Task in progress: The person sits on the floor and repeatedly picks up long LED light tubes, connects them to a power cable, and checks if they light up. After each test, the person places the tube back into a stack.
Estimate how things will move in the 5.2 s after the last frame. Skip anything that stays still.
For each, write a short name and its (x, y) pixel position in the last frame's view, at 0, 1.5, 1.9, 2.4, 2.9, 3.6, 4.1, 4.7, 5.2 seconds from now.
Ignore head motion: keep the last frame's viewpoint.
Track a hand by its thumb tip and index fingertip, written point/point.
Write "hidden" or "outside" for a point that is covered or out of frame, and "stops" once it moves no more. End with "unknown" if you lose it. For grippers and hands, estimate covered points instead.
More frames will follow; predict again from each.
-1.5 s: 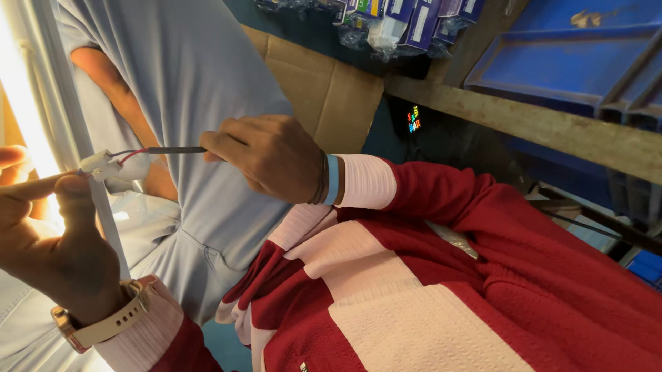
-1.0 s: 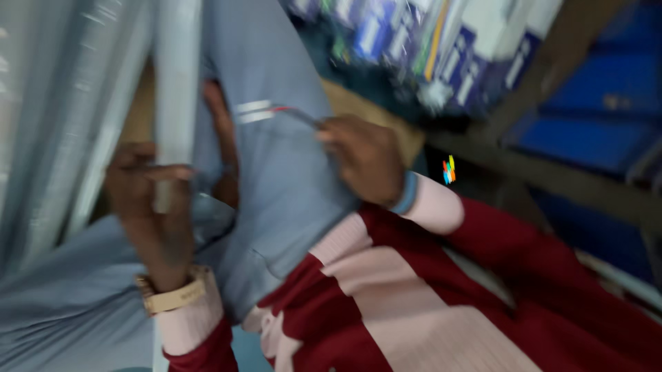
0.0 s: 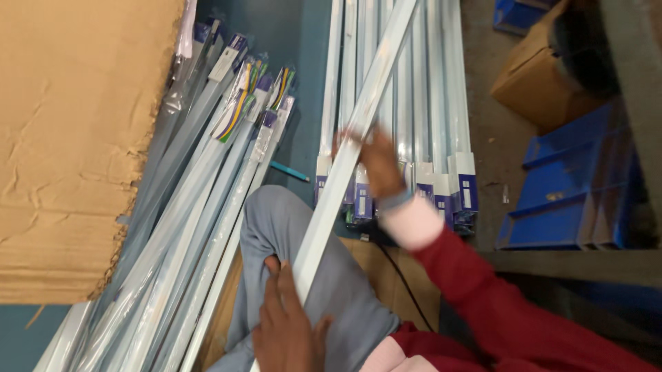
long white LED tube in plastic sleeve: (350, 155) (438, 65) hidden hidden hidden hidden hidden hidden hidden
long white LED tube in plastic sleeve: hidden (137, 268) (233, 290) (237, 320) (246, 293) (266, 276) stops
left hand: (326, 323)/(281, 267) outside (225, 371)/(197, 366) (229, 352)/(227, 329) (236, 298)/(241, 277) (269, 289)/(269, 283) (265, 288)/(264, 283) (263, 288)/(261, 282) (269, 289)/(264, 283)
right hand: (345, 125)/(345, 122) (429, 90)/(439, 83) (331, 167)/(325, 159) (272, 257)/(275, 262) (264, 311)/(264, 312) (279, 283)/(276, 281) (273, 290)/(275, 286) stops

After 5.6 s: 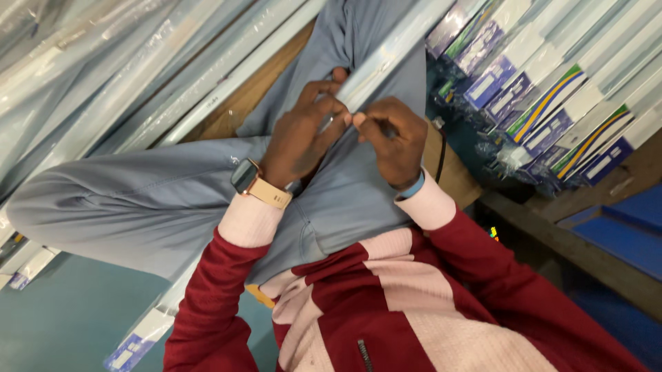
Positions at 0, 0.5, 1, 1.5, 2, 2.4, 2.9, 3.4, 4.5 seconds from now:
black power cable with white connector: (443, 153) (443, 153) (435, 166) (446, 169) (409, 158) stops
right hand: (358, 119)/(362, 121) (366, 124)/(367, 121) (431, 162)/(442, 166) (449, 156)/(454, 154) (400, 150)/(408, 144) stops

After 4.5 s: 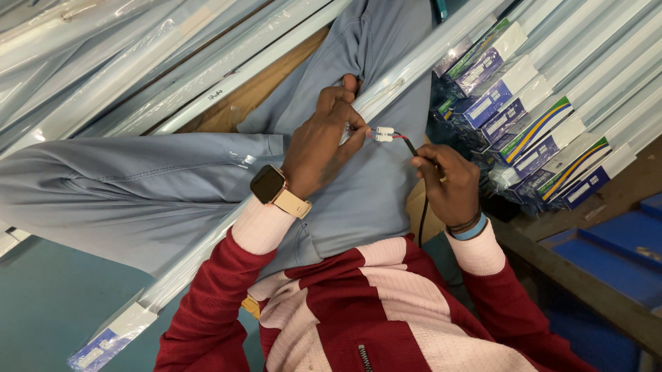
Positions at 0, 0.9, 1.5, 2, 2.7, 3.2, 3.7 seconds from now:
long white LED tube in plastic sleeve: (372, 103) (362, 120) (373, 113) (393, 109) (527, 101) (616, 4) outside
black power cable with white connector: (419, 163) (427, 165) (421, 164) (457, 176) (466, 188) (475, 198) (475, 198)
left hand: (367, 133)/(356, 125) (374, 137)/(365, 131) (371, 138)/(355, 132) (379, 138)/(365, 104) (427, 177)/(440, 103) (388, 173)/(397, 124) (389, 194)/(380, 119)
right hand: (415, 157)/(420, 151) (420, 170)/(429, 165) (408, 171)/(414, 165) (452, 171)/(455, 172) (484, 141)/(480, 119) (451, 119)/(468, 100) (447, 123)/(473, 101)

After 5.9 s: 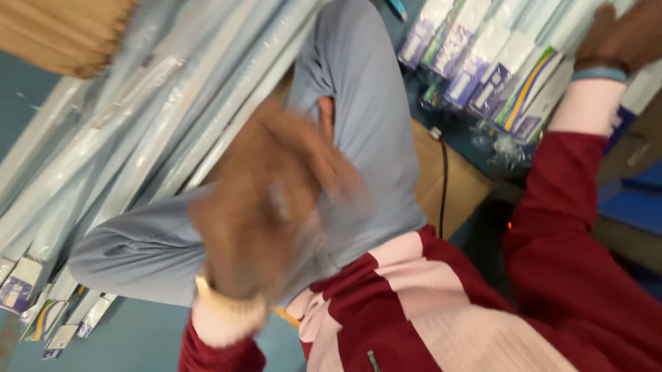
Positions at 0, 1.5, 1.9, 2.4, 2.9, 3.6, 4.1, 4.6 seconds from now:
long white LED tube in plastic sleeve: hidden (277, 185) (285, 181) (283, 171) (283, 175) (269, 184) stops
black power cable with white connector: (445, 181) (445, 181) (445, 181) (431, 174) (423, 172) (375, 153) stops
left hand: (304, 182)/(309, 169) (313, 153)/(316, 128) (319, 148)/(318, 139) (311, 145)/(312, 136) (317, 145)/(315, 137) (313, 147)/(309, 139) stops
right hand: (560, 1)/outside (329, 140)/(326, 137) (339, 144)/(334, 142) (421, 172)/(432, 174) (423, 158)/(427, 156) (377, 154)/(384, 149) stops

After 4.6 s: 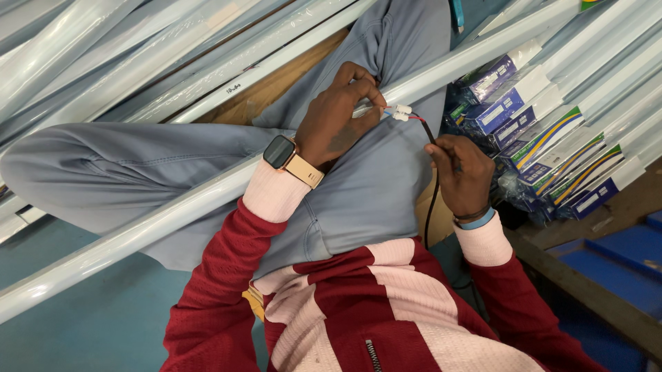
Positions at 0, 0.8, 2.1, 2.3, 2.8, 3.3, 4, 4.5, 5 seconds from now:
long white LED tube in plastic sleeve: (321, 134) (322, 136) (377, 131) (383, 128) (375, 109) (648, 43) outside (640, 39) hidden
black power cable with white connector: (432, 142) (444, 137) (424, 154) (426, 153) (473, 172) (436, 212) stops
left hand: (380, 115)/(378, 108) (381, 113)/(383, 104) (383, 127)/(385, 124) (385, 128)/(386, 123) (371, 141)/(367, 102) (626, 111)/(638, 45) (508, 173)/(521, 148) (337, 54)/(340, 32) (256, 97)/(245, 46)
right hand: (429, 145)/(438, 143) (438, 140)/(444, 139) (422, 170)/(433, 162) (426, 171)/(436, 162) (468, 171)/(471, 171) (406, 159)/(397, 147) (613, 68)/outside (587, 61)/(629, 47) (619, 68)/(630, 78)

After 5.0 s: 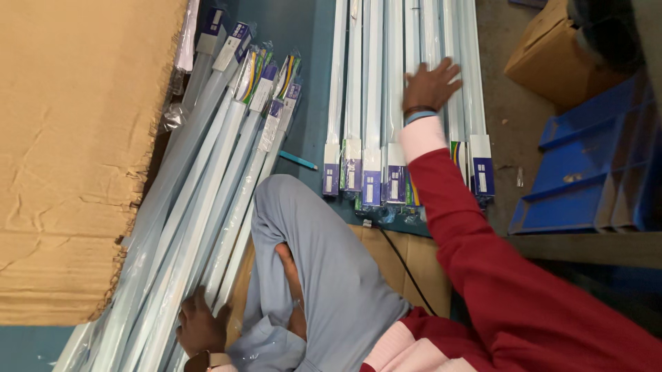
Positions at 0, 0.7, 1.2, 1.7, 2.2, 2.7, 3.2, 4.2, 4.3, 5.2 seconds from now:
long white LED tube in plastic sleeve: hidden hidden (165, 262) (146, 311) (198, 313) (172, 352) (221, 326) (269, 272) (271, 269) (280, 269)
turquoise utility knife: (298, 160) (298, 160) (298, 160) (298, 160) (302, 155) (232, 316) (222, 317) stops
left hand: (230, 307)/(200, 288) (194, 290)/(167, 264) (199, 246)/(164, 213) (165, 296)/(138, 289) (221, 299)/(192, 284) (181, 341)/(160, 337) (220, 344)/(213, 329) (272, 279)/(258, 267) (285, 252)/(273, 240) (283, 226)/(285, 224)
right hand: (408, 82)/(422, 77) (323, 152)/(322, 142) (167, 217)/(162, 203) unknown

